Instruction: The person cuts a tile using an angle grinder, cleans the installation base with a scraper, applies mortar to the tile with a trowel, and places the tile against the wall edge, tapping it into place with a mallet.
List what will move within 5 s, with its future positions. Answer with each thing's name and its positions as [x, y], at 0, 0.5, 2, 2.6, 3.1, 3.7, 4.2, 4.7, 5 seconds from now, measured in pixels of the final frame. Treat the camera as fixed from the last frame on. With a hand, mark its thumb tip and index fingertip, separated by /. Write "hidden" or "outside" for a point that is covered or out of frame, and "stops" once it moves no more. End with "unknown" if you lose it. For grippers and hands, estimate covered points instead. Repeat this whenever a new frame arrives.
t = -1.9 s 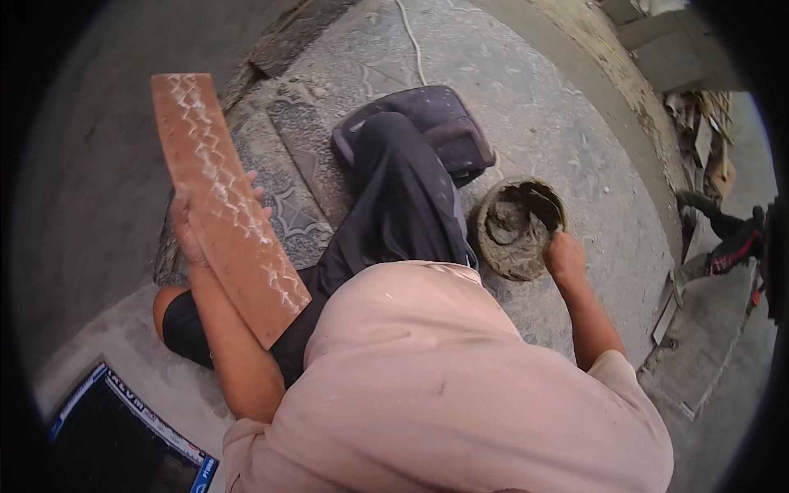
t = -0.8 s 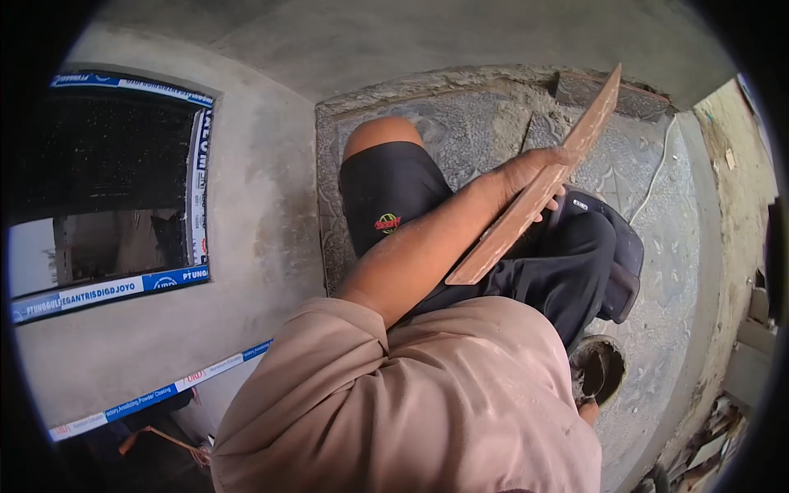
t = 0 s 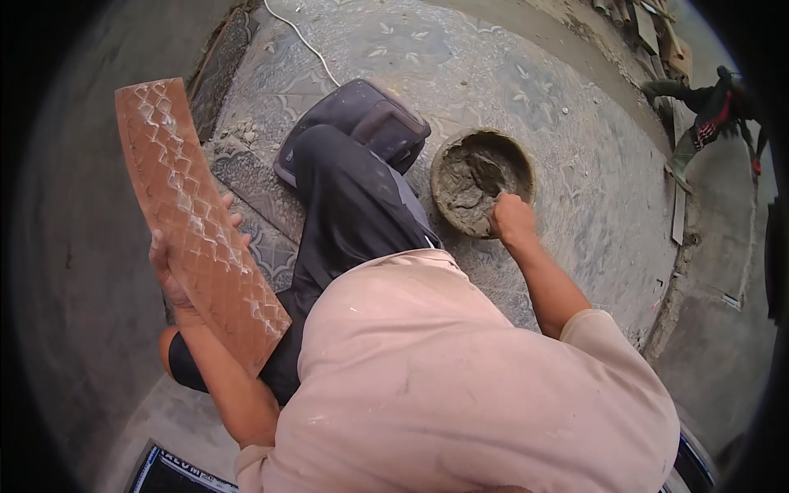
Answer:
long rectangular skirting tile: [195, 224] [251, 175] [364, 99] [311, 153] [290, 183] [300, 178] [301, 160] [303, 155] [284, 155]
mortar trowel: [488, 179] [470, 217] outside [533, 131] [481, 191] [470, 206] [471, 150] [362, 52] [343, 25]
left hand: [157, 231]/[199, 187] [197, 149]/[264, 118] [311, 81]/[354, 66] [218, 111]/[267, 72] [219, 159]/[246, 120] [225, 142]/[262, 110] [219, 114]/[278, 87] [214, 86]/[288, 56] [192, 107]/[268, 68]
right hand: [500, 209]/[502, 206] [483, 216]/[480, 226] [479, 1]/outside [549, 175]/[555, 165] [500, 208]/[499, 211] [478, 206]/[480, 220] [495, 210]/[488, 201] [420, 105]/[420, 78] [426, 108]/[424, 75]

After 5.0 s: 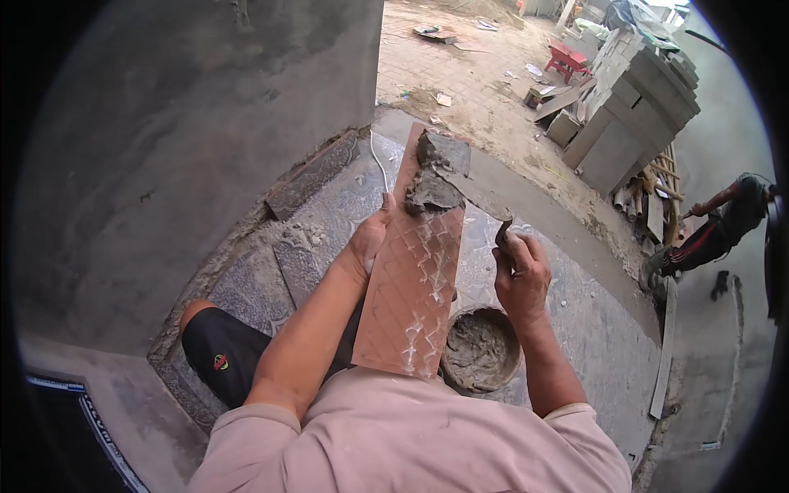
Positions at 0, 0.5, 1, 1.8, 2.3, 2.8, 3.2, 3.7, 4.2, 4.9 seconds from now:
long rectangular skirting tile: [415, 250] [417, 247] [411, 253] [409, 220] [364, 231] [363, 239] [363, 243] [390, 239] [422, 235] [420, 242]
mortar trowel: [481, 201] [467, 151] [451, 196] [500, 277] [511, 334] [486, 361] [479, 350] [496, 325] [468, 234] [488, 273]
left hand: [388, 192]/[428, 202] [391, 191]/[431, 202] [379, 193]/[430, 202] [358, 171]/[402, 171] [315, 180]/[359, 179] [315, 179]/[359, 178] [320, 176]/[362, 177] [352, 170]/[388, 174] [390, 155]/[432, 156] [372, 162]/[406, 154]
right hand: [499, 251]/[504, 234] [500, 187]/[500, 183] [485, 240]/[489, 236] [514, 315]/[519, 300] [524, 357]/[524, 359] [498, 364]/[499, 366] [487, 357]/[488, 358] [507, 352]/[503, 361] [482, 283]/[493, 263] [508, 311]/[504, 298]

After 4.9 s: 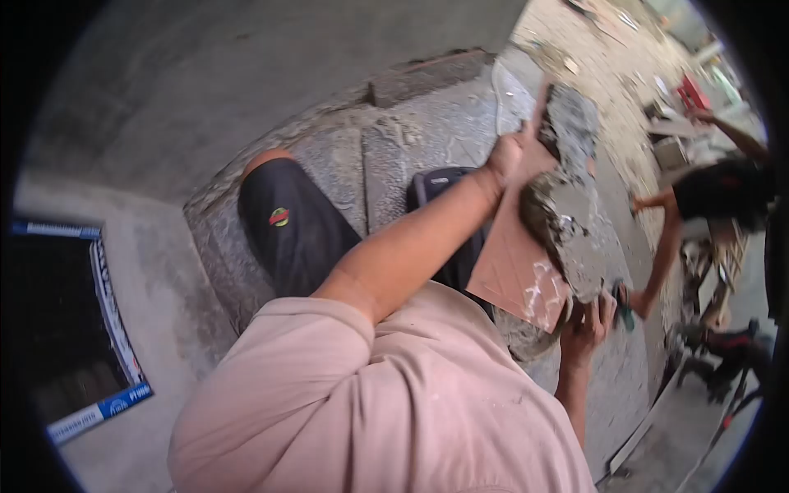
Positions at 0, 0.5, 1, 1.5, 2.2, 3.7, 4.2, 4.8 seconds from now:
long rectangular skirting tile: [542, 207] [504, 192] [480, 190] [482, 194] [483, 196] [539, 208] [522, 191] [526, 201]
mortar trowel: [582, 261] [565, 316] [522, 317] [523, 330] [518, 328] [569, 314] [575, 296] [583, 272]
left hand: [528, 116]/[560, 124] [495, 84]/[531, 100] [469, 94]/[501, 116] [469, 107]/[496, 125] [473, 109]/[502, 128] [525, 128]/[543, 132] [500, 126]/[512, 136] [508, 126]/[539, 141]
right hand: [582, 302]/[585, 290] [556, 359]/[564, 352] [523, 335]/[522, 339] [528, 346]/[524, 355] [528, 341]/[530, 346] [564, 351]/[571, 343] [525, 335]/[528, 338] [580, 312]/[572, 312]

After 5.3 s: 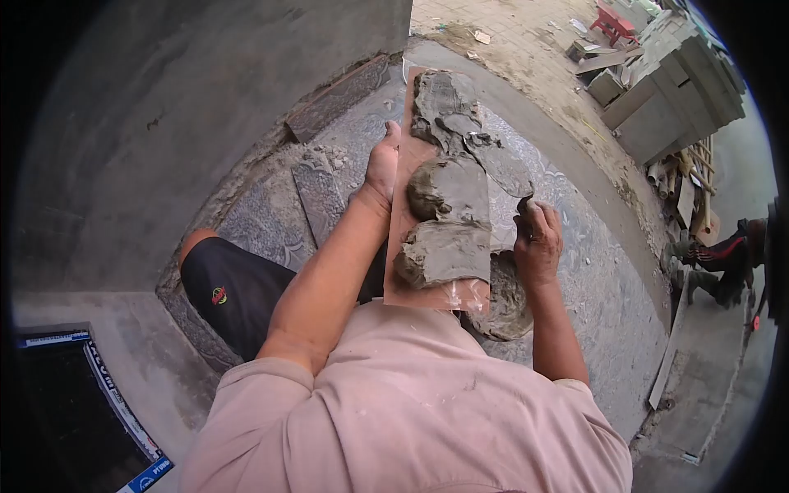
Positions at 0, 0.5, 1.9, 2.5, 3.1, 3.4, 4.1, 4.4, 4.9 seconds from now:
long rectangular skirting tile: [441, 187] [428, 140] [207, 269] [201, 258] [199, 251] [196, 251] [197, 246] [179, 274] [194, 250]
mortar trowel: [505, 170] [497, 307] hidden hidden hidden hidden hidden hidden hidden
left hand: [393, 117]/[436, 120] [347, 73]/[399, 59] [201, 279]/[205, 271] [190, 267]/[195, 264] [189, 256]/[193, 268] [187, 257]/[192, 276] [185, 256]/[191, 274] [187, 260]/[197, 260] [207, 275]/[212, 273]
right hand: [522, 222]/[525, 206] [508, 302]/[516, 286] [259, 220]/[257, 222] [242, 201]/[242, 207] [231, 191]/[232, 197] [229, 215]/[240, 207] [232, 216]/[233, 210] [240, 232]/[244, 224] [300, 331]/[302, 318]

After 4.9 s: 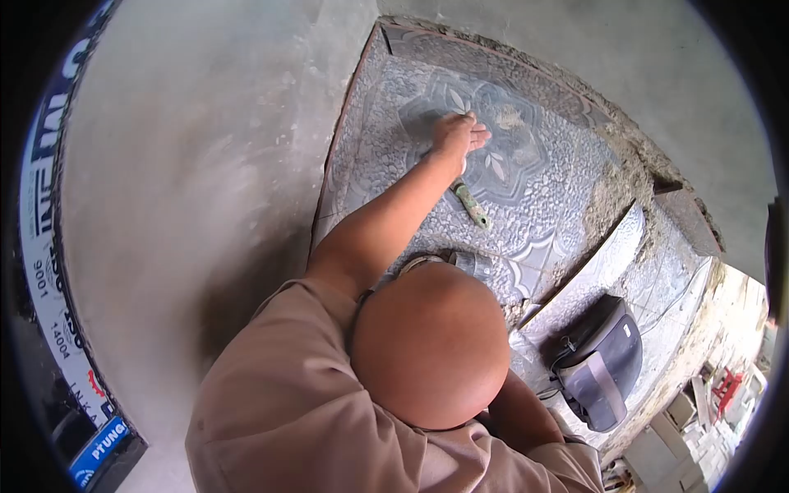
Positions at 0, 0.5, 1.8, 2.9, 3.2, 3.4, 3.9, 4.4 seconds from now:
rubber mallet with wooden handle: [469, 265] [591, 211] [601, 164] [596, 161] [597, 161] [597, 162] [581, 239] [592, 199]
left hand: [473, 112]/[476, 118] [508, 61]/[491, 74] [496, 54]/[449, 69] [495, 53]/[450, 70] [495, 53]/[450, 69] [488, 53]/[460, 68] [544, 191]/[538, 188] [498, 74]/[462, 83]
right hand: [451, 297]/[468, 291] [586, 212]/[576, 211] [599, 153]/[594, 154] [594, 152]/[588, 153] [595, 151]/[590, 152] [594, 156]/[590, 155] [575, 239]/[573, 236] [587, 206]/[585, 201]

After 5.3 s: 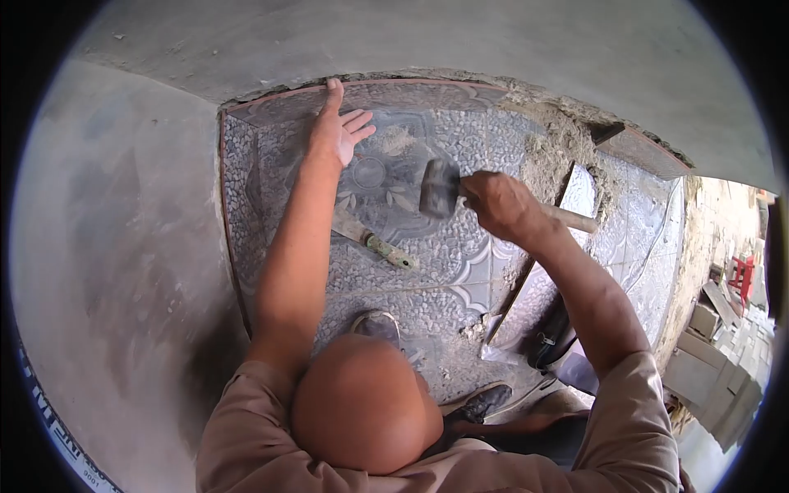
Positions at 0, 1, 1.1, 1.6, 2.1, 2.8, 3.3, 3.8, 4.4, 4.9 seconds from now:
rubber mallet with wooden handle: [469, 194] [436, 131] [432, 131] [425, 125] [468, 137] [460, 139] [446, 138] [440, 132] [450, 173] [449, 194]
left hand: [334, 79]/[336, 91] [330, 81]/[338, 94] [327, 81]/[337, 93] [295, 88]/[320, 99] [331, 79]/[333, 90] [330, 80]/[331, 87] [298, 89]/[317, 97] [296, 87]/[314, 98] [305, 88]/[317, 101] [343, 149]/[346, 153]
right hand: [469, 198]/[466, 188] [440, 135]/[439, 131] [437, 133]/[438, 127] [429, 136]/[427, 129] [474, 141]/[476, 137] [463, 137]/[467, 133] [449, 142]/[453, 139] [443, 138]/[448, 135] [453, 194]/[456, 176] [511, 253]/[531, 240]

